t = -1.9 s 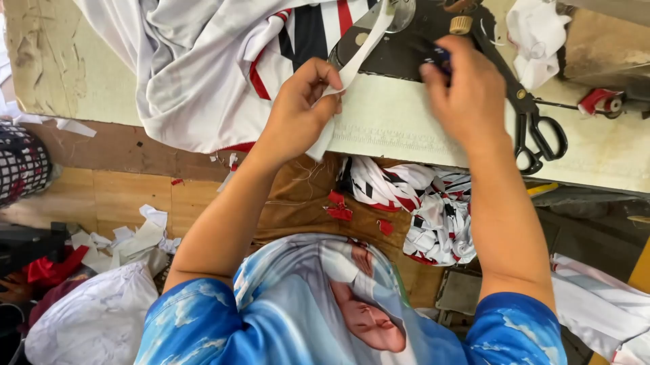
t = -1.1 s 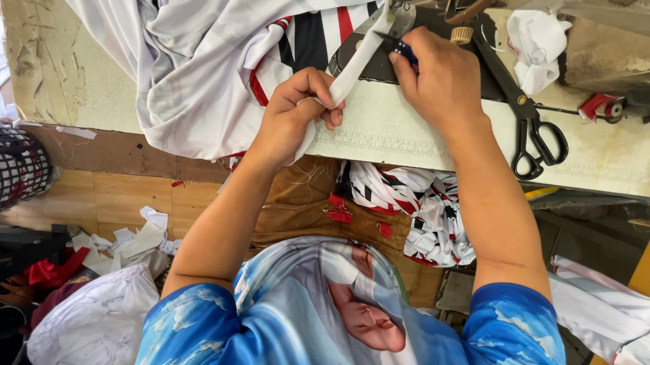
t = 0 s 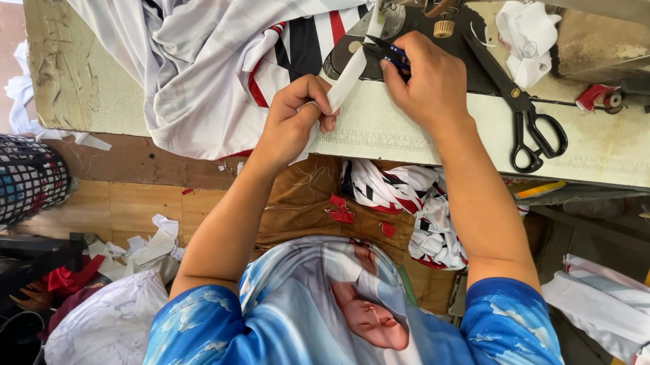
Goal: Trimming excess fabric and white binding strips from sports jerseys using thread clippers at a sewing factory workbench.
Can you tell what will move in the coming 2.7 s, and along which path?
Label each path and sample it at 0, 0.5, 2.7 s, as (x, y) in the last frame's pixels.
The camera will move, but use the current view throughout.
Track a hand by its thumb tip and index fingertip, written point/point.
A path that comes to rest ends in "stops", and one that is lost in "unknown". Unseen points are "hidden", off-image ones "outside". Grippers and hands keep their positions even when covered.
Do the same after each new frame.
blue thread clippers: (390, 53) (397, 48) (419, 71)
white jersey with red and black trim: (223, 71) (223, 71) (206, 83)
white binding strip: (337, 91) (351, 107) hidden
left hand: (319, 112)/(323, 114) (322, 142)/(333, 150) (302, 36)/(277, 60)
right hand: (389, 61)/(400, 54) (396, 56)/(403, 41) (419, 111)/(420, 90)

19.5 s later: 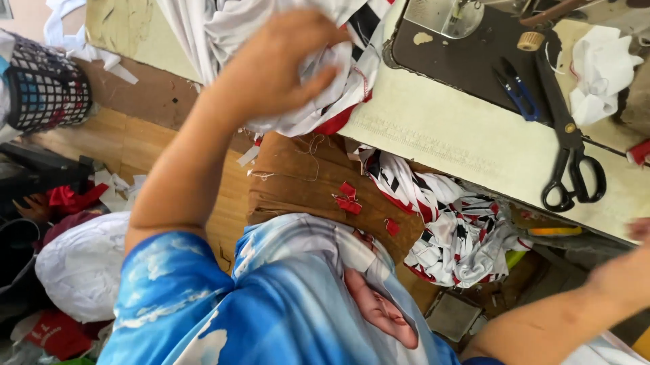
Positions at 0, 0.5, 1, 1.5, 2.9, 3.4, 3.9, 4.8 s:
white jersey with red and black trim: (284, 51) (290, 30) (301, 34) (311, 52) (314, 90) (311, 79) (317, 74) (331, 31)
left hand: (337, 66)/(347, 42) (340, 108)/(346, 104) outside/(304, 13) (335, 47)/(369, 49) (328, 63)/(345, 50) (322, 18)/(330, 18) unknown

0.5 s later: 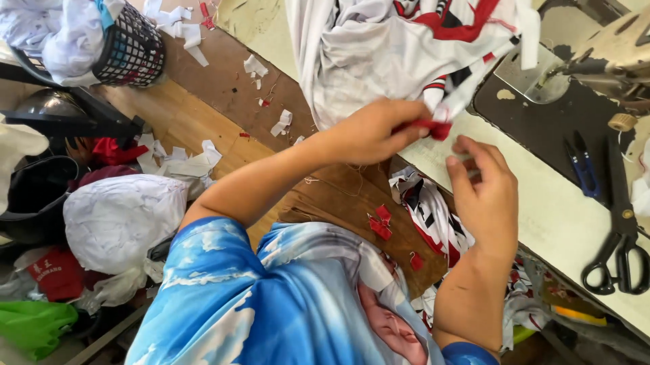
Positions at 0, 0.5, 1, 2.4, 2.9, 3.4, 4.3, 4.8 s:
white jersey with red and black trim: (401, 56) (408, 61) (401, 78) (400, 112) (400, 102) (423, 99) (440, 63) (449, 57)
left hand: (422, 133)/(427, 131) (440, 12)/(431, 45) (432, 81)/(460, 90) (417, 92)/(435, 86) (425, 53)/(430, 55) unknown
right hand: (455, 159)/(463, 136) (440, 95)/(441, 80) (436, 143)/(456, 173) (473, 135)/(470, 133) (479, 137)/(478, 134) (437, 172)/(442, 167) (475, 145)/(513, 111) (487, 142)/(534, 101)

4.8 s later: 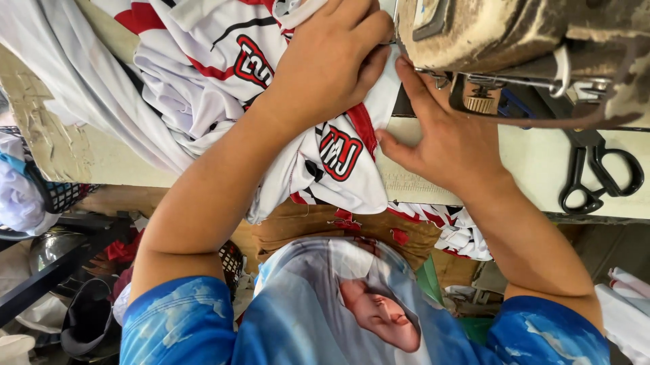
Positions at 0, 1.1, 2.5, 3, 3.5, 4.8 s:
white jersey with red and black trim: (259, 101) (245, 128) (255, 114) (253, 149) (267, 152) (267, 152)
white binding strip: hidden hidden hidden hidden (549, 271) (389, 222)
left hand: (383, 51)/(379, 40) (362, 98)/(352, 78) (366, 165)/(392, 158) (367, 170)/(397, 161) (465, 288)/(494, 265) (404, 275)/(425, 271)
right hand: (381, 133)/(402, 63) (393, 131)/(395, 98) unknown

